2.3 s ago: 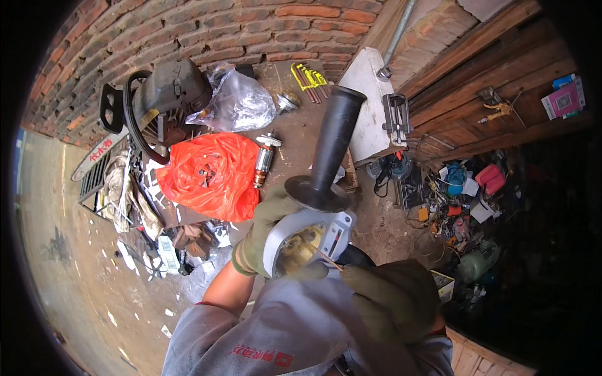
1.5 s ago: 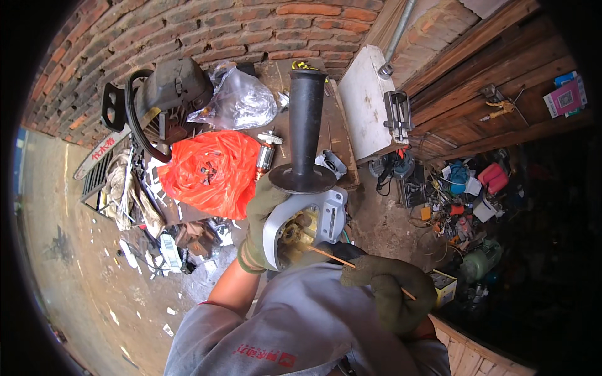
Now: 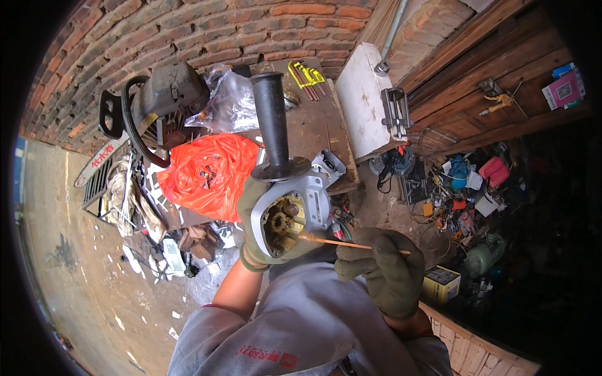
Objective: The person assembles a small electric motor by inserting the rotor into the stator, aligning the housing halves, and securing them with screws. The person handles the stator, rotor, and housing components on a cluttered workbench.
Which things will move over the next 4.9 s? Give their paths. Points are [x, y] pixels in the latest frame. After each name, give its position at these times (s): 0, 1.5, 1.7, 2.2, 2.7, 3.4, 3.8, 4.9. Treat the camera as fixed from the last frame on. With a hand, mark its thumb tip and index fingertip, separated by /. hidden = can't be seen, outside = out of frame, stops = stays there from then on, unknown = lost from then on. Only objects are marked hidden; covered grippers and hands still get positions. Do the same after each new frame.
greasy silver gear housing: [291, 215] [294, 213] [292, 216] [303, 227] [308, 229] [283, 204] [230, 206] [247, 217]
black side handle: [273, 124] [282, 126] [290, 127] [302, 133] [308, 135] [287, 133] [231, 152] [280, 162]
thin wooden stick: [354, 245] [316, 257] [335, 260] [343, 259] [344, 263] [367, 217] [327, 193] [329, 198]
left hand: [313, 220]/[286, 171] [312, 231]/[294, 186] [296, 218]/[310, 182] [328, 243]/[318, 194] [337, 246]/[324, 193] [308, 233]/[273, 175] [246, 224]/[234, 190] [268, 219]/[270, 204]
right hand: [383, 242]/[358, 230] [333, 303]/[333, 286] [363, 297]/[357, 279] [363, 269]/[356, 250] [370, 263]/[351, 257] [409, 221]/[386, 210] [335, 208]/[333, 198] [338, 207]/[334, 198]

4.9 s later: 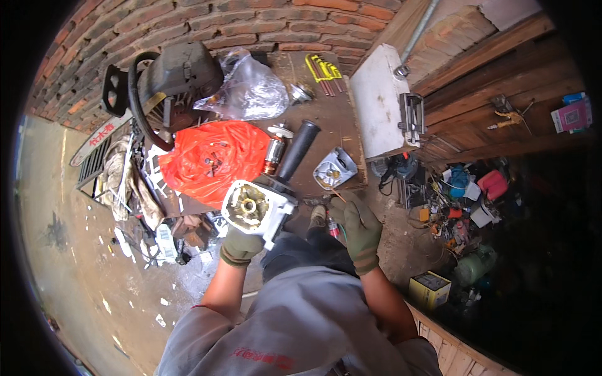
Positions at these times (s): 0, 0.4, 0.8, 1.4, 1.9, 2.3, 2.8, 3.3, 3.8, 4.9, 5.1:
greasy silver gear housing: [256, 210] [251, 207] [251, 207] [252, 209] [280, 238] [293, 237] [291, 217] [269, 208] [269, 207] stops
black side handle: [295, 155] [286, 157] [287, 159] [292, 161] [346, 225] [357, 229] [357, 226] [339, 213] [337, 214] [350, 208] [345, 211]
thin wooden stick: [340, 196] [339, 192] [334, 195] [344, 190] [354, 184] [366, 177] [389, 165] [371, 177] [387, 165] [392, 162] [370, 166]
left hand: [277, 213]/[281, 198] [253, 223]/[259, 179] [253, 223]/[258, 181] [269, 213]/[267, 197] [254, 225]/[276, 208] [278, 227]/[298, 213] [247, 210]/[313, 201] [226, 217]/[280, 186] [232, 218]/[277, 188] [233, 211]/[283, 182] [232, 210]/[284, 183]
right hand: [348, 206]/[343, 197] [344, 204]/[342, 192] [332, 214]/[331, 192] [336, 219]/[335, 198] [386, 206]/[367, 194] [389, 196]/[374, 202] [393, 206]/[382, 200] [372, 203]/[365, 189] [371, 210]/[364, 191] [375, 206]/[372, 182] [373, 207]/[369, 185]

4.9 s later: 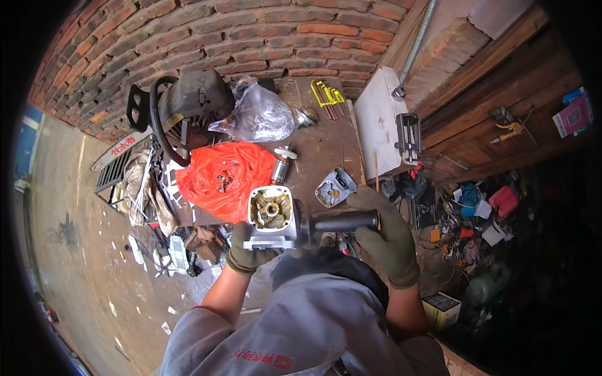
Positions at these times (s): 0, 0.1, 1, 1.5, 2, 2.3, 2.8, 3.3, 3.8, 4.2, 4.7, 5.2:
greasy silver gear housing: [273, 216] [272, 218] [284, 219] [288, 226] [290, 250] [279, 250] [222, 245] [194, 235] [181, 227] [182, 226] [177, 221] [170, 208]
black side handle: [340, 222] [336, 225] [353, 222] [358, 218] [363, 221] [349, 218] [274, 220] [232, 218] [211, 211] [212, 210] [219, 201] [233, 199]
thin wooden stick: [377, 179] [359, 183] [376, 178] [370, 156] [368, 154] [350, 149] [292, 150] [256, 159] [245, 143] [241, 156] [237, 146] [250, 149]
left hand: [235, 221]/[283, 199] [234, 220]/[284, 200] [243, 222]/[289, 199] [250, 238]/[292, 203] [255, 273]/[280, 223] [239, 274]/[268, 225] [197, 263]/[228, 216] [172, 247]/[204, 210] [157, 236]/[194, 205] [160, 237]/[194, 206] [154, 236]/[194, 203] [163, 207]/[176, 202]
right hand: [362, 220]/[359, 198] [361, 221]/[359, 201] [376, 212]/[369, 194] [378, 204]/[370, 189] [374, 204]/[359, 185] [365, 207]/[346, 184] [309, 199]/[290, 179] [268, 195]/[259, 182] [254, 205]/[239, 177] [246, 192]/[242, 174] [250, 177]/[242, 174] [264, 176]/[255, 170]

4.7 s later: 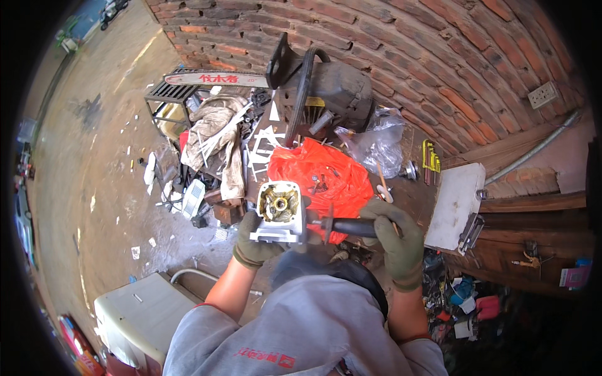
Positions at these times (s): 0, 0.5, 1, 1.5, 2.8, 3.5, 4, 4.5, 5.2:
greasy silver gear housing: [279, 211] [247, 175] [245, 175] stops
black side handle: [353, 227] [359, 226] [361, 218] [352, 201] [404, 194] stops
thin wooden stick: [384, 182] [388, 189] [389, 186] [383, 172] [458, 252] [447, 218] [442, 197] hidden hidden
left hand: [237, 208]/[296, 196] [237, 169]/[250, 169] [228, 173]/[226, 173] [223, 180]/[217, 176] [399, 209]/[398, 197] [406, 209]/[399, 195] [398, 222]/[391, 200] [261, 258]/[250, 249] [259, 265]/[250, 255]
right hand: [383, 218]/[372, 207] [390, 220]/[381, 208] [391, 219]/[383, 204] [379, 213]/[373, 191] [440, 271]/[443, 256] [436, 240]/[436, 227] [427, 224]/[422, 210] [277, 148]/[278, 149] [266, 144]/[264, 139]

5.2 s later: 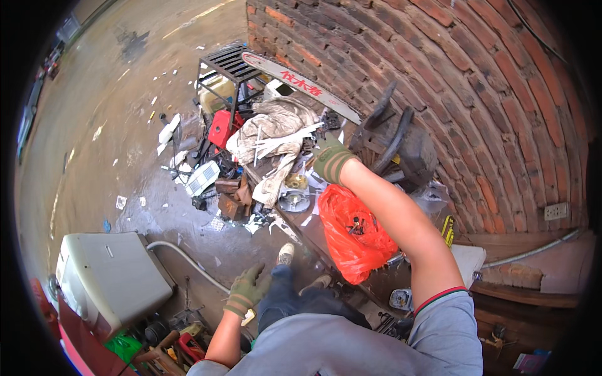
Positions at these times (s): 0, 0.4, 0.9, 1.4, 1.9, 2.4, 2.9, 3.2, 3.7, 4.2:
motor rotor with white fan: [396, 260] [396, 260] [396, 260] [400, 258] [395, 253] [426, 324] [417, 338] [419, 340] [448, 335] [462, 335]
clean blue-grey gear housing: [402, 300] [402, 300] [402, 300] [402, 300] [402, 300] [402, 300] [392, 287] [392, 285] [422, 322] [434, 311]
left hand: [270, 279]/[261, 265] [293, 278]/[288, 260] [372, 313]/[382, 279] [388, 274]/[388, 251] [392, 257]/[386, 246] [414, 333]/[413, 317] [379, 304]/[391, 270] [382, 297]/[394, 269] [399, 344]/[430, 297] [437, 310]/[441, 283]
right hand: [322, 168]/[320, 161] [495, 220]/[496, 200] [417, 327]/[419, 318] [409, 320]/[410, 312] [412, 327]/[414, 319] [396, 333]/[413, 319] [397, 341]/[409, 329] [401, 341]/[413, 330] [426, 340]/[436, 321] [431, 342]/[449, 319]

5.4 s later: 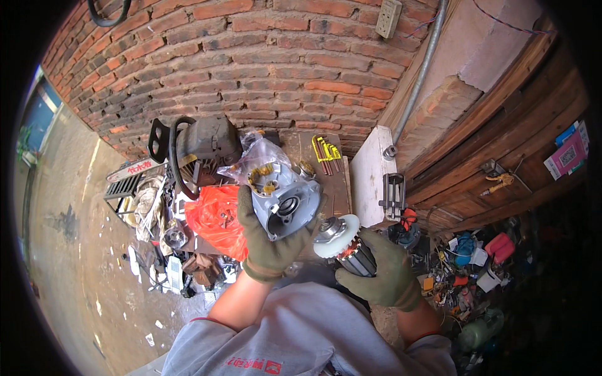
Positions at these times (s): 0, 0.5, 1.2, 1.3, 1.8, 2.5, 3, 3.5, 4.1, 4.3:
motor rotor with white fan: [348, 248] [358, 233] [345, 230] [347, 231] [365, 232] [348, 243] [330, 267] [325, 266] stops
clean blue-grey gear housing: [284, 199] [282, 191] [303, 224] [306, 225] [318, 229] [278, 210] [286, 198] [293, 200] [297, 207] [300, 205]
left hand: [233, 189]/[284, 167] [255, 206]/[275, 175] [294, 243]/[304, 209] [304, 247]/[308, 208] [301, 247]/[313, 229] [257, 218]/[282, 195] [254, 211]/[303, 177] [249, 204]/[319, 180] [249, 219]/[328, 184] [256, 213]/[330, 184]
right hand: [339, 272]/[342, 237] [347, 244]/[340, 228] [336, 238]/[334, 222] [338, 240]/[337, 223] [341, 240]/[354, 221] [329, 253]/[343, 229] [329, 296]/[311, 279] [324, 292]/[304, 285] [316, 291]/[295, 285] [317, 285]/[293, 273]

